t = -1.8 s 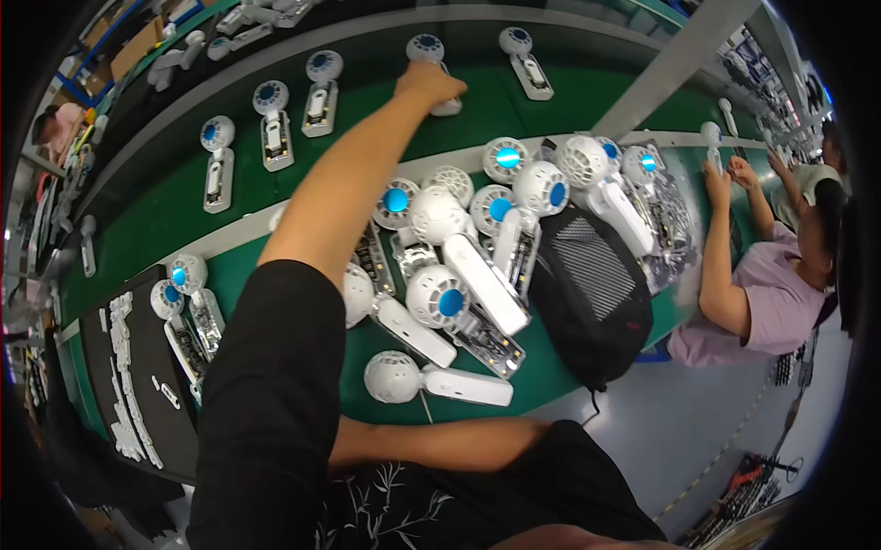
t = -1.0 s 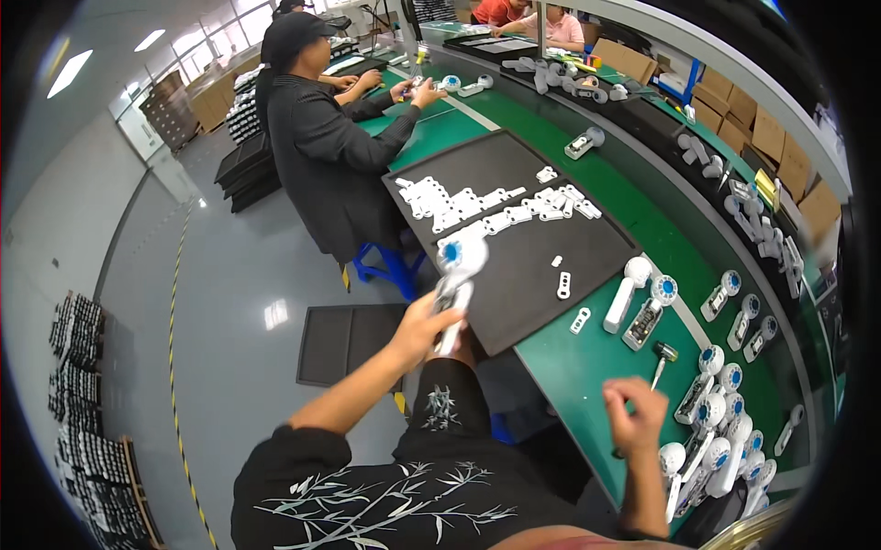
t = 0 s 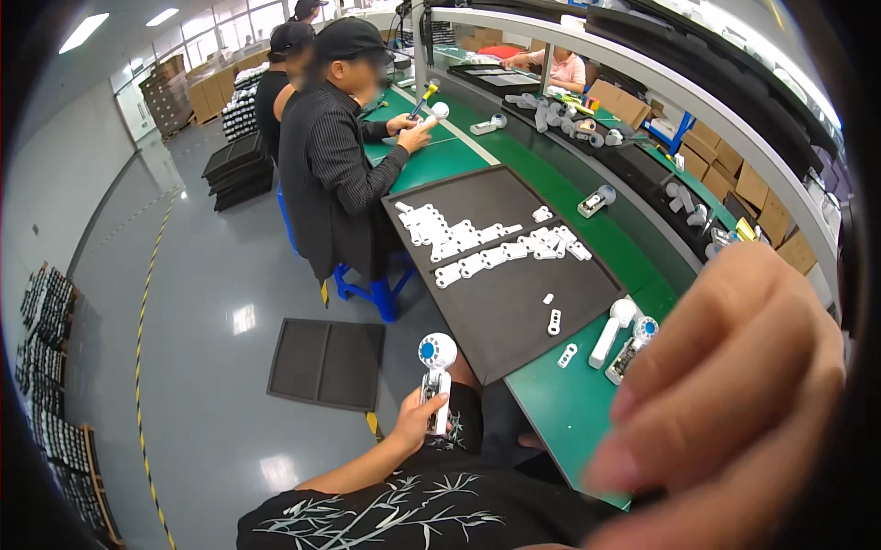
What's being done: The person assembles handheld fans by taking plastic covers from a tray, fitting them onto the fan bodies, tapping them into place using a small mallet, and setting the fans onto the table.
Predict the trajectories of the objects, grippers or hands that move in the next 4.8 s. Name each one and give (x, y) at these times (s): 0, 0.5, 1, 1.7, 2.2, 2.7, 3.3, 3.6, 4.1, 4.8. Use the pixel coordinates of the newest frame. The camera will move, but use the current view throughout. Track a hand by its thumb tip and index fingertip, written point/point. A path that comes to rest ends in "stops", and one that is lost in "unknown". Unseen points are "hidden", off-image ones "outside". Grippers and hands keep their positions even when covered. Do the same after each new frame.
white handheld fan with blue hub: (436, 382) (461, 377) (459, 378) (455, 379) (437, 357) (470, 340) (531, 335) (555, 312) (579, 323) (565, 326)
white plastic cover: hidden hidden hidden hidden hidden (571, 277) (581, 359) (580, 357) (571, 364) (543, 358)
left hand: (445, 403)/(444, 402) (465, 395)/(465, 395) (427, 378)/(434, 369) (453, 406)/(450, 389) (438, 391)/(433, 369) (475, 377)/(467, 347) (526, 379)/(518, 334) (544, 373)/(533, 320) (560, 388)/(550, 325) (544, 377)/(546, 340)

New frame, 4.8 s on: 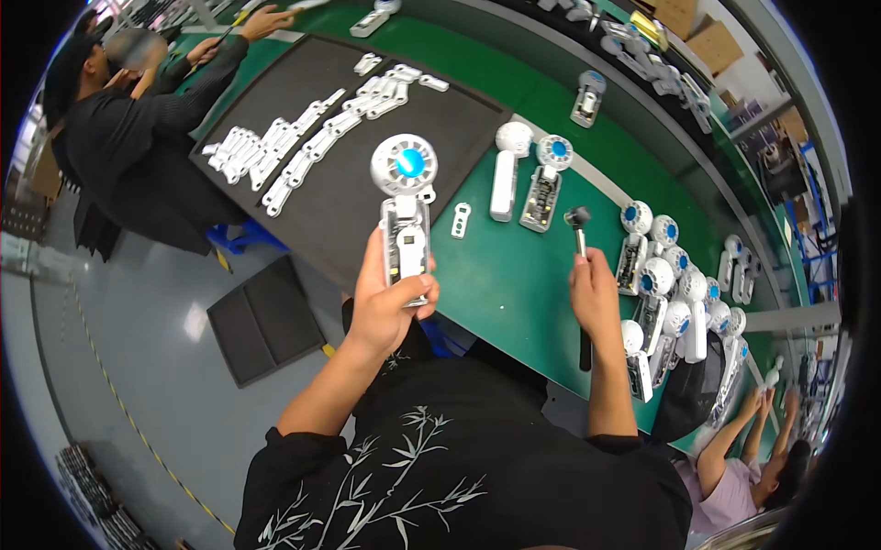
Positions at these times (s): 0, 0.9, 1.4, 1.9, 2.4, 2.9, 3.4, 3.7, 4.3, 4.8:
white handheld fan with blue hub: (405, 213) (400, 238) (394, 249) (425, 260) (634, 125) (639, 141) stops
white handheld fan with blue hub: (546, 181) (546, 181) (546, 181) (546, 181) (546, 181) (536, 179) (518, 178) (346, 245) (314, 323) (303, 312)
small mallet with yellow tip and black handle: (584, 275) (576, 347) (518, 305) (601, 285) stops
white plastic cover: (412, 252) (422, 261) (409, 267) (424, 293) hidden hidden hidden hidden hidden hidden
left hand: (425, 279)/(407, 224) (439, 295)/(425, 232) (430, 283)/(424, 249) (415, 265)/(446, 252) (415, 300)/(444, 280) (414, 313)/(438, 297) (398, 293)/(403, 257) (361, 253)/(359, 235) (326, 340)/(322, 315) (326, 350)/(316, 312)
right hand: (568, 260)/(572, 263) (488, 318)/(490, 330) (510, 301)/(501, 314) (525, 298)/(528, 282) (615, 159)/(589, 164) (528, 203)/(563, 184) (510, 199)/(519, 175) (416, 177)/(418, 166) (373, 167)/(376, 150) (434, 133)/(418, 129)

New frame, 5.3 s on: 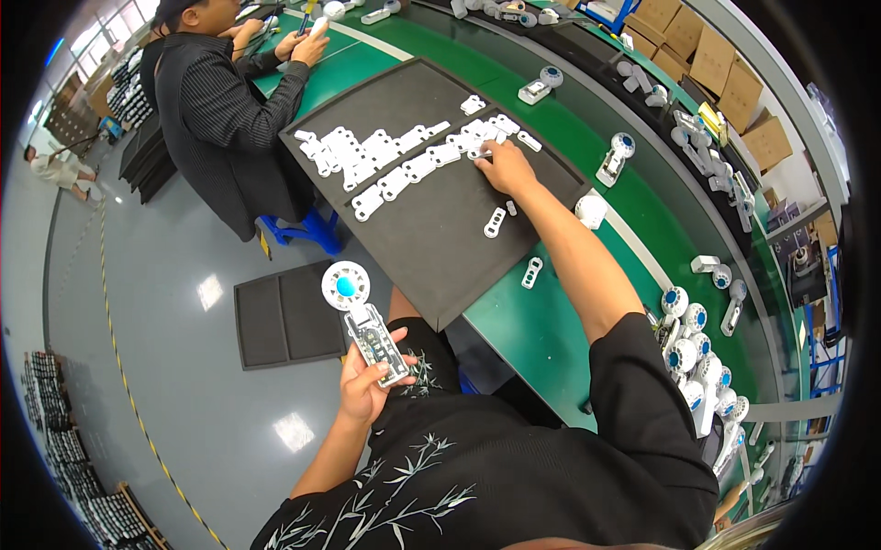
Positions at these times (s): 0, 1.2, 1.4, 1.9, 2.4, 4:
white handheld fan with blue hub: (363, 322) (550, 279) (552, 281) (526, 290) (507, 279) (518, 272)
small mallet with yellow tip and black handle: (647, 350) (647, 350) (647, 350) (616, 361) (580, 352) (616, 368)
white plastic cover: (482, 151) (576, 327) (566, 323) (511, 323) (504, 310) (520, 302)
left hand: (383, 366)/(378, 324) (551, 352)/(550, 292) (552, 350)/(552, 294) (520, 345)/(522, 306) (516, 332)/(511, 295) (512, 303)/(529, 289)
right hand: (482, 161)/(485, 152) (571, 335)/(589, 295) (553, 336)/(580, 305) (614, 343)/(634, 333) (576, 353)/(564, 364) (607, 374)/(590, 390)

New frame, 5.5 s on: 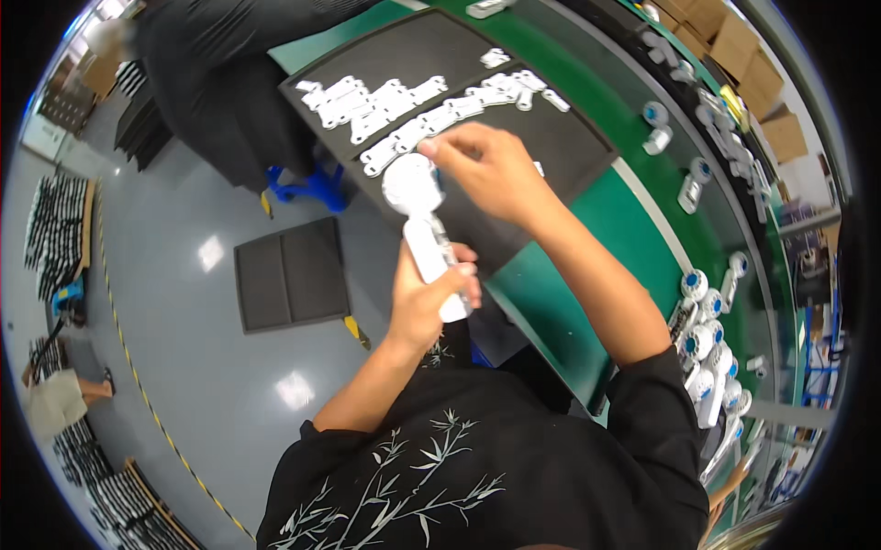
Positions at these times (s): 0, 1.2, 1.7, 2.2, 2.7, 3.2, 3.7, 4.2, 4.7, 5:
white handheld fan with blue hub: (427, 234) (496, 232) (589, 253) (571, 253) (553, 244) (569, 252) (588, 274) (608, 280) (657, 309) (680, 304)
small mallet with yellow tip and black handle: hidden hidden (643, 334) (643, 334) (622, 330) (689, 398) (644, 363) (639, 330) (632, 282) (632, 282)
white plastic cover: hidden (610, 273) (588, 307) (529, 288) (516, 268) (525, 271) (532, 279) (525, 273) (534, 319) (542, 301)
left hand: (459, 269)/(442, 231) (495, 298)/(486, 255) (565, 328)/(551, 254) (539, 312)/(528, 259) (529, 294)/(522, 252) (542, 308)/(534, 266) (549, 314)/(546, 270) (521, 251)/(543, 249) (532, 284)/(562, 292) (523, 285)/(545, 283)
right hand: (436, 160)/(439, 142) (606, 260)/(588, 239) (585, 315)/(601, 268) (563, 305)/(577, 274) (623, 299)/(613, 310) (624, 370)/(610, 369) (616, 368)/(609, 371) (649, 315)/(628, 310) (521, 345)/(527, 320) (548, 316)/(536, 314)

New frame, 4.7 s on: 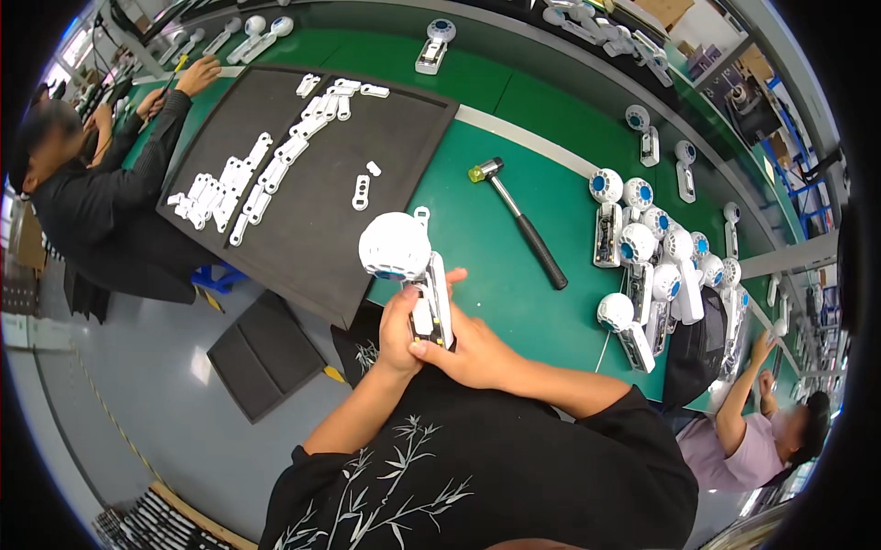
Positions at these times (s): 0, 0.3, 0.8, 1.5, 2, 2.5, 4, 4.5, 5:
white handheld fan with blue hub: (416, 278) (453, 255) (616, 110) stops
white handheld fan with blue hub: (606, 216) (606, 216) (606, 216) (445, 200) (308, 320) (288, 303) (349, 247) (354, 241) (362, 253)
small mallet with yellow tip and black handle: (519, 220) (519, 220) (519, 220) (519, 220) (519, 220) (519, 220) (500, 211) (480, 326) (438, 336)
white plastic cover: (423, 311) (424, 290) hidden hidden hidden hidden hidden hidden hidden
white plastic cover: hidden hidden hidden hidden (301, 148) (349, 203) (366, 281) (368, 280) (368, 289)
left hand: (400, 282)/(442, 272) (395, 285)/(426, 270) (390, 304)/(423, 280) (389, 277)/(400, 233) (320, 345)/(318, 320) (321, 334)/(303, 304) (389, 306)/(365, 260) (389, 300)/(369, 258) (392, 309)/(376, 276)
right hand: (418, 342)/(422, 313) (433, 302)/(430, 303) (569, 125)/(568, 133) (429, 140)/(433, 111) (301, 155)/(302, 144) (339, 197)/(340, 190) (504, 219)/(513, 218) (477, 334)/(475, 358) (462, 352)/(478, 366)

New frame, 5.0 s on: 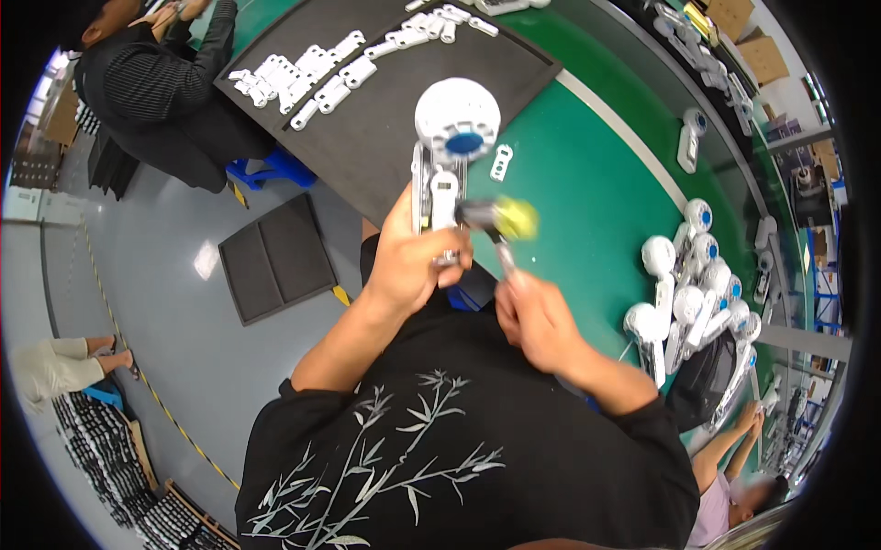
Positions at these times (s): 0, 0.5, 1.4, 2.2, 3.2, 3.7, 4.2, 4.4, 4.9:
white handheld fan with blue hub: (446, 162) (415, 168) (490, 233) (425, 164) (415, 154) (506, 183) (727, 141) stops
white handheld fan with blue hub: outside outside outside outside outside outside outside (663, 101) (649, 93)
small mallet with yellow tip and black handle: (509, 268) (562, 239) (602, 227) (583, 218) (542, 229) (613, 205) stops
white plastic cover: (443, 199) (421, 199) hidden (439, 208) (420, 200) (482, 216) hidden hidden hidden
left hand: (464, 227)/(455, 189) (430, 202)/(433, 175) (450, 235)/(473, 242) (455, 240)/(442, 179) (437, 222)/(424, 168) (457, 204)/(488, 200) (430, 211)/(465, 205) (420, 220)/(452, 209) (423, 230)/(441, 209)
right hand: (524, 294)/(526, 316) (569, 249)/(549, 278) (476, 226)/(521, 174) (570, 189)/(580, 200) (528, 226)/(527, 223) (481, 234)/(470, 230) (640, 125)/(630, 134) (645, 95)/(641, 116) (655, 94)/(640, 109)

